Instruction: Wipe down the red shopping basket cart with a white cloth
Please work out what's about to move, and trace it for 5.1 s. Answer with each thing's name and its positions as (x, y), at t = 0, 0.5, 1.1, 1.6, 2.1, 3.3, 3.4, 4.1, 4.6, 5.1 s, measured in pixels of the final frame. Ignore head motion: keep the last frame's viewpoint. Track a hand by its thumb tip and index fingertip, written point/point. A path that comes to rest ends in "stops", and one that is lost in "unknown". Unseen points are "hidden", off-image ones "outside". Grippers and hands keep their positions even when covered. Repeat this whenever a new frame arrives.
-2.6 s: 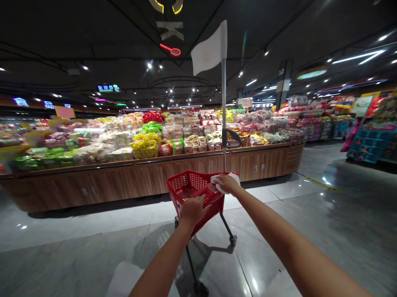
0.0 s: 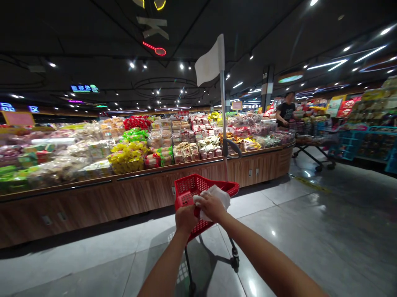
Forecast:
red shopping cart with flag: (200, 204) (201, 212) (203, 210) (196, 214) (198, 215) (195, 219) (194, 219) (196, 224) (197, 226) (199, 226)
white cloth: (214, 200) (234, 202) (240, 201) (216, 223) (200, 223) (179, 231) (178, 232) (190, 234) (207, 234) (188, 237)
left hand: (198, 212)/(196, 211) (198, 223)/(194, 220) (202, 219)/(195, 216) (200, 208)/(199, 199) (192, 218)/(188, 224) (162, 222)/(160, 231) (160, 222)/(158, 231) (176, 234)/(171, 226) (167, 240)/(168, 228) (168, 243)/(170, 229)
right hand: (200, 204)/(196, 198) (217, 199)/(213, 196) (235, 197)/(231, 194) (206, 223)/(199, 216) (203, 225)/(195, 215) (176, 230)/(170, 218) (174, 231)/(168, 219) (184, 235)/(177, 223) (201, 232)/(197, 226) (177, 234)/(175, 230)

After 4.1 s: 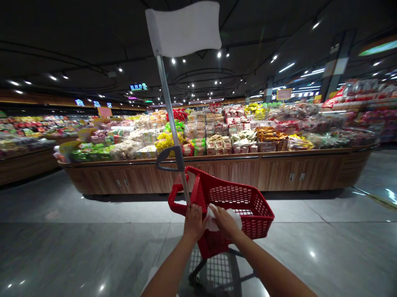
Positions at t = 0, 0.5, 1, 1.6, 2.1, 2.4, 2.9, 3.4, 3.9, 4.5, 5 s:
white cloth: (220, 219) (236, 223) (218, 221) (224, 218) (247, 224) (221, 217) (237, 222) (245, 225) (221, 220) (224, 220) (255, 226)
left hand: (208, 215)/(203, 207) (200, 217)/(201, 208) (200, 220)/(203, 209) (205, 216)/(206, 207) (202, 217)/(204, 205) (201, 217)/(205, 206) (210, 214)/(208, 210) (206, 210)/(204, 211) stops
right hand: (215, 218)/(209, 206) (231, 220)/(227, 214) (209, 216)/(206, 211) (212, 215)/(209, 207) (236, 220)/(232, 212) (212, 213)/(207, 207) (229, 219)/(225, 210) (240, 222)/(234, 215) (217, 216)/(212, 210) (215, 214)/(210, 207) (249, 224)/(243, 215)

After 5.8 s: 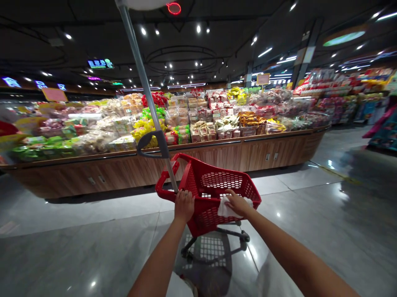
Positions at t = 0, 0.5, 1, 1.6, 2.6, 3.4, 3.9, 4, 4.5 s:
red shopping cart with flag: (213, 195) (215, 193) (215, 192) (211, 192) (209, 191) (201, 191) stops
white cloth: (231, 207) (212, 205) (224, 204) (237, 207) (239, 214) (237, 220) (227, 231) (227, 233) (228, 229)
left hand: (193, 195)/(193, 194) (195, 196)/(194, 195) (196, 195)/(196, 193) (190, 195)/(189, 195) (204, 195)/(201, 188) (234, 230)/(226, 217) (222, 244)/(221, 232) (219, 240)/(221, 229) (208, 236)/(210, 223)
right hand: (226, 202)/(225, 199) (208, 201)/(207, 198) (218, 203)/(215, 194) (232, 205)/(230, 198) (242, 211)/(239, 207) (237, 220)/(229, 215) (230, 235)/(224, 225) (228, 234)/(222, 224) (228, 228)/(222, 219)

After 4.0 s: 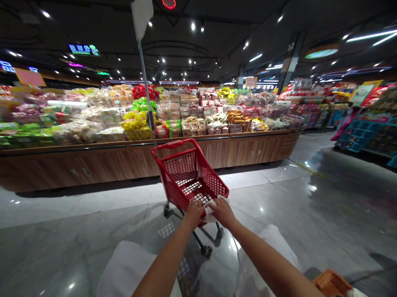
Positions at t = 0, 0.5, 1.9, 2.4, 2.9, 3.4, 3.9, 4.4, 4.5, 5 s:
white cloth: (211, 211) (212, 208) (215, 208) (199, 216) (208, 214) (193, 217) (209, 213) (208, 213) (209, 214) (214, 211)
left hand: (204, 218)/(206, 209) (194, 216)/(197, 205) (188, 220)/(192, 214) (189, 220)/(190, 206) (201, 215)/(200, 207) (188, 228)/(189, 208) (190, 218)/(193, 208) (190, 219)/(193, 212) (188, 220)/(192, 213) (184, 224)/(188, 217)
right hand: (212, 212)/(207, 205) (212, 208)/(208, 200) (215, 209)/(210, 202) (202, 213)/(200, 201) (205, 187)/(206, 190) (199, 219)/(195, 210) (194, 217)/(190, 207) (198, 216)/(194, 209) (196, 217)/(192, 211) (209, 212)/(205, 211)

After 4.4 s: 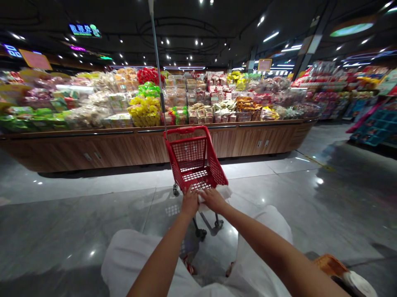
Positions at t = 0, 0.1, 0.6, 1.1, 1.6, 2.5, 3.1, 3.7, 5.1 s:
red shopping cart with flag: (194, 163) (195, 164) (195, 168) (202, 166) (213, 167) (216, 177) (220, 176) stops
white cloth: (215, 196) (215, 197) (220, 195) (207, 198) (227, 188) (216, 186) (209, 193) (205, 196) (241, 180)
left hand: (197, 200)/(200, 194) (195, 201)/(199, 196) (191, 204)/(194, 199) (193, 205)/(195, 196) (211, 208)/(210, 198) (195, 202)/(193, 196) (192, 205)/(200, 195) (194, 203)/(196, 196) (192, 200)/(192, 193)
right hand: (204, 199)/(200, 192) (203, 199)/(198, 193) (215, 196)/(212, 194) (203, 201)/(196, 197) (230, 184)/(221, 182) (222, 183)/(215, 179) (201, 184)/(198, 178) (202, 196)/(198, 179) (229, 183)/(227, 178)

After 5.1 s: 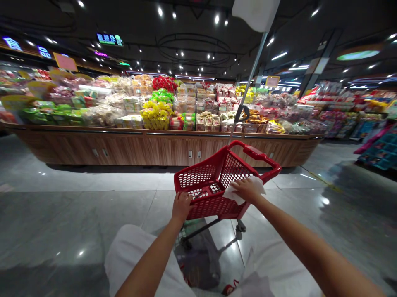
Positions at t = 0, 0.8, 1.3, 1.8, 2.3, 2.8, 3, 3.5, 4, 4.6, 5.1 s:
red shopping cart with flag: (222, 184) (221, 183) (221, 182) (222, 182) (223, 182) (223, 181) (221, 181) (223, 182) (217, 185) (210, 182) (207, 181)
white cloth: (243, 190) (243, 188) (214, 199) (210, 201) (209, 199) (207, 199) (211, 196) (211, 199) (250, 187) stops
left hand: (194, 205)/(194, 198) (190, 207)/(191, 195) (190, 209)/(190, 196) (190, 210)/(192, 197) (194, 211)/(194, 197) (192, 210)/(194, 196) (190, 209)/(194, 197) (194, 209)/(196, 196) (182, 201)/(187, 190) (224, 188)/(222, 182) (215, 184)/(217, 181)
right hand: (232, 192)/(230, 186) (223, 192)/(213, 186) (205, 197)/(199, 192) (199, 201)/(194, 195) (218, 193)/(211, 185) (201, 200)/(197, 190) (218, 193)/(213, 189) (201, 203)/(199, 192) (249, 183)/(245, 181) (251, 187)/(243, 183) (255, 187)/(241, 186)

